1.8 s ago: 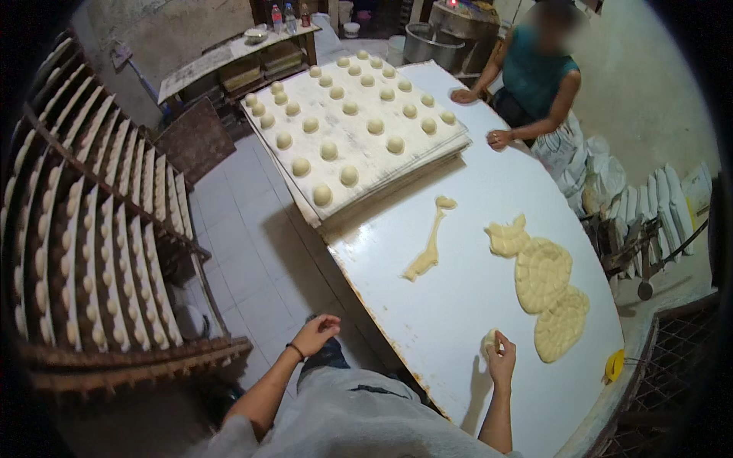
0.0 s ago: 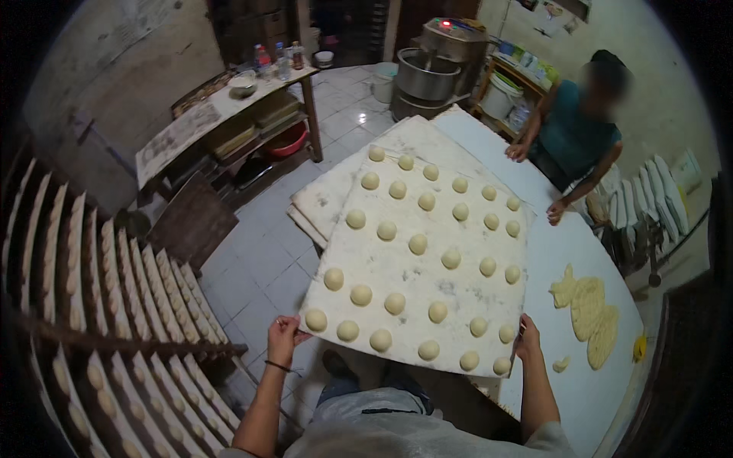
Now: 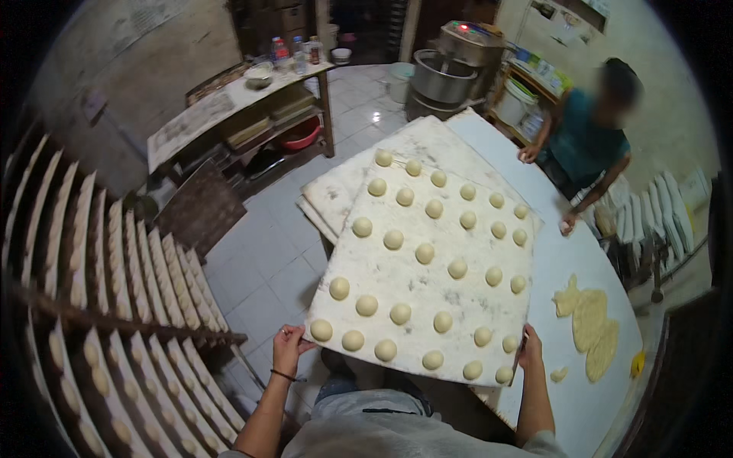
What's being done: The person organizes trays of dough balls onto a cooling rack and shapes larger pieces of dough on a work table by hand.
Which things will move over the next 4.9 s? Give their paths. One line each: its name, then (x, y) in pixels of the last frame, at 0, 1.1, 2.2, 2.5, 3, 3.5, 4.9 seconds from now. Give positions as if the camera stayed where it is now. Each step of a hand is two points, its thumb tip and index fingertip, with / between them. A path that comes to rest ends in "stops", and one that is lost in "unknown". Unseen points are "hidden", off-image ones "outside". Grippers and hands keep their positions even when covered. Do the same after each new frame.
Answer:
floured tray of dough balls: (426, 263) (322, 403) (314, 385) (316, 390) (304, 386) (289, 384) (261, 385)
left hand: (295, 321)/(298, 328) outside/(238, 451) (263, 448)/(262, 441) (284, 445)/(282, 440) (330, 457)/(331, 452) (356, 433)/(357, 430) (343, 433)/(340, 433)
right hand: (522, 322)/(515, 321) (470, 309)/(455, 308) (417, 324)/(411, 324) (392, 323)/(389, 324) (313, 286)/(314, 287) (248, 303)/(252, 300) (257, 328)/(258, 327)

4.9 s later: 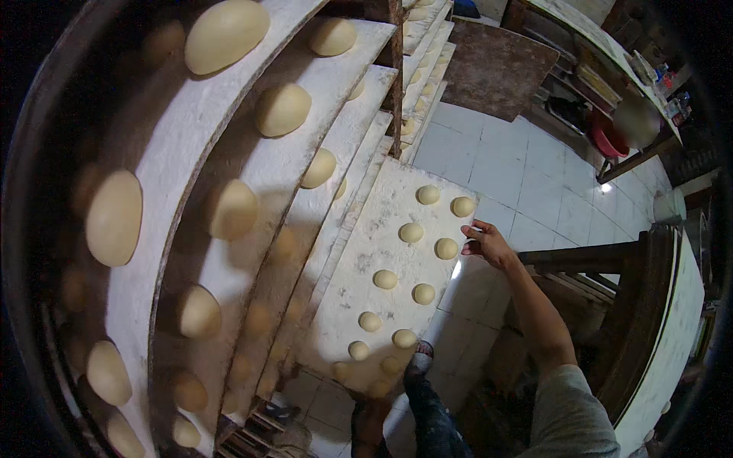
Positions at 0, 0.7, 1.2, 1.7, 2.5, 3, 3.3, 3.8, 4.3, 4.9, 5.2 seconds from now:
floured tray of dough balls: (384, 275) (350, 258) hidden hidden hidden hidden hidden hidden hidden hidden hidden
left hand: (379, 404)/(373, 395) (308, 366)/(307, 359) (311, 388)/(313, 379) (319, 434)/(319, 430) outside outside outside outside outside outside outside
right hand: (461, 229)/(459, 229) (381, 191)/(381, 198) (394, 274)/(390, 273) outside outside outside outside outside outside outside outside

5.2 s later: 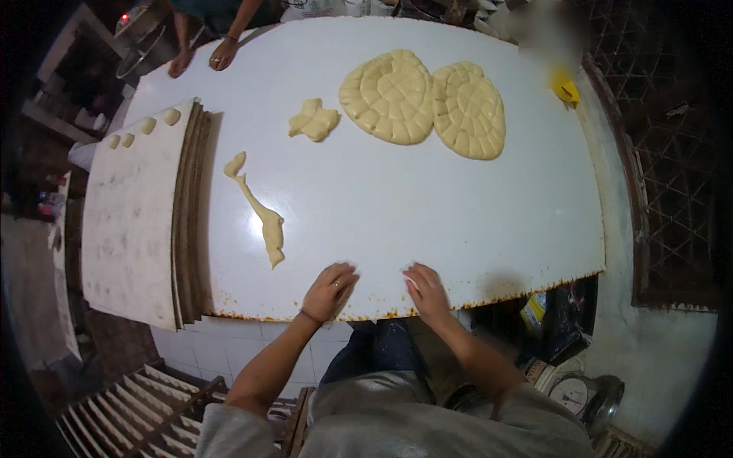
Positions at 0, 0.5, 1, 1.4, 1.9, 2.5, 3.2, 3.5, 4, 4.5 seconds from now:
small dough ball: hidden hidden (428, 274) (167, 299) (157, 310) stops
small dough ball: hidden hidden (261, 307) (134, 310) stops
left hand: (349, 277)/(348, 270) (345, 249)/(341, 242) (268, 307)/(263, 294) (142, 308)/(124, 300) outside outside outside outside (339, 390)/(355, 386) (345, 216)/(353, 220)
right hand: (407, 283)/(407, 271) (408, 249)/(410, 236) (425, 279)/(422, 268) (162, 311)/(162, 291) (241, 293)/(241, 273) (419, 298)/(420, 288) (443, 289)/(443, 279) (421, 270)/(422, 260) (306, 137)/(317, 112) (344, 225)/(338, 189)

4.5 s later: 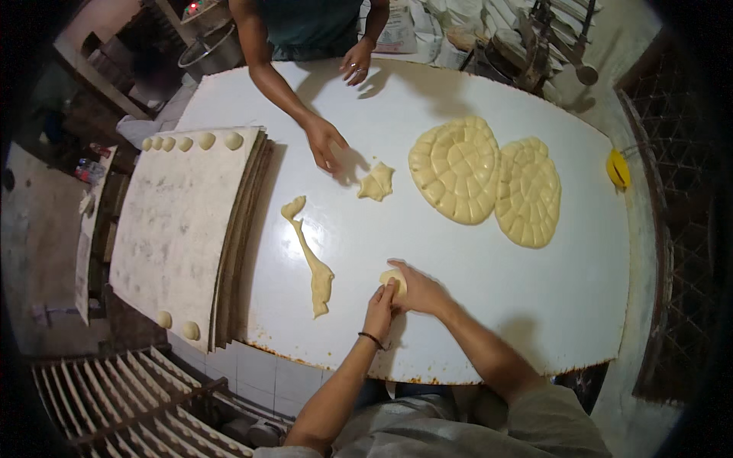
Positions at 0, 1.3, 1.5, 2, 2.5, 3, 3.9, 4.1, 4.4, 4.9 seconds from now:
small dough ball: hidden hidden (354, 342) hidden hidden hidden (372, 331) (334, 330) (255, 322) (158, 300)
small dough ball: (393, 282) (468, 334) (453, 356) hidden hidden hidden (474, 343) (466, 344) (449, 345) (413, 347)
left hand: (395, 286)/(400, 287) (391, 327)/(398, 308) (367, 346)/(375, 336) (391, 310)/(396, 301) (379, 339)/(385, 330) (387, 307)/(391, 299) (380, 339)/(381, 331) (400, 310)/(397, 300) (398, 311)/(396, 303) (156, 307)/(155, 297)
right hand: (392, 294)/(393, 257) (475, 324)/(486, 310) (443, 355)/(448, 340) (456, 320)/(462, 307) (441, 354)/(446, 340) (466, 319)/(473, 306) (470, 345)/(471, 333) (461, 322)/(464, 308) (463, 316)/(468, 304) (419, 347)/(426, 325)

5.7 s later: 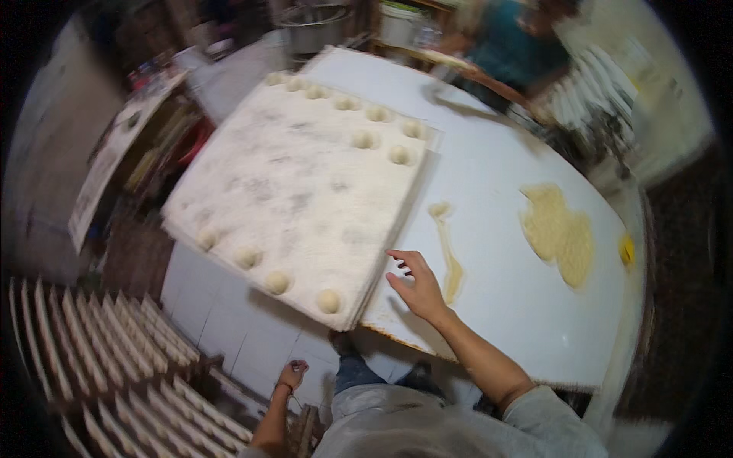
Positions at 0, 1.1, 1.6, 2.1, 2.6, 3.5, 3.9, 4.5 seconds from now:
left hand: (305, 363)/(303, 362) (530, 337)/(524, 332) (501, 335)/(506, 321) (482, 326)/(488, 320) (500, 321)/(504, 314) (496, 303)/(495, 296) (488, 303)/(489, 297) (464, 318)/(462, 314)
right hand: (388, 277)/(392, 253) (524, 335)/(529, 329) (512, 334)/(518, 319) (527, 342)/(532, 332) (518, 329)/(522, 322) (532, 323)/(538, 314) (517, 326)/(522, 316) (532, 331)/(535, 323)

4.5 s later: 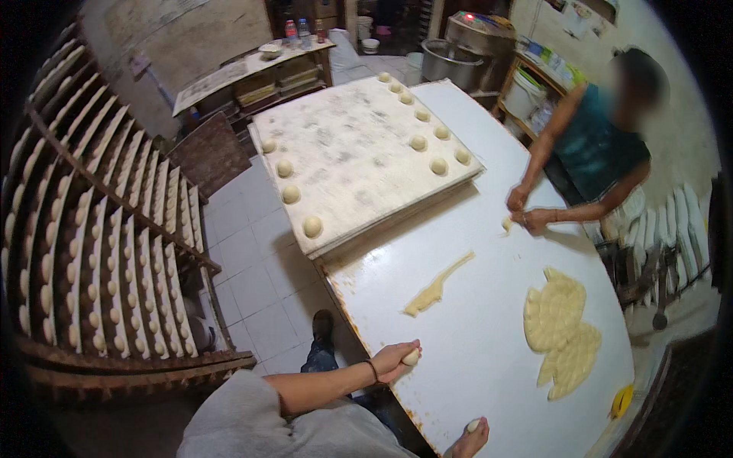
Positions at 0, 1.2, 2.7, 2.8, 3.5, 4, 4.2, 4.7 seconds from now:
small dough ball: (411, 357) (268, 116) stops
small dough ball: (473, 425) (276, 134) stops
small dough ball: hidden hidden (541, 370) (524, 371) (495, 405) (470, 431) (472, 430) (476, 430)
left hand: (418, 345)/(421, 345) (272, 156)/(267, 140) (439, 374)/(443, 366) (466, 388)/(468, 381) (417, 382)/(429, 381) (438, 377)/(448, 375) (417, 388)/(428, 387) (449, 375)/(455, 371)
right hand: (476, 422)/(485, 417) (271, 132)/(282, 118) (535, 365)/(545, 369) (514, 372)/(519, 375) (433, 423)/(450, 414) (470, 422)/(485, 418) (440, 429)/(453, 423) (479, 422)/(487, 420)

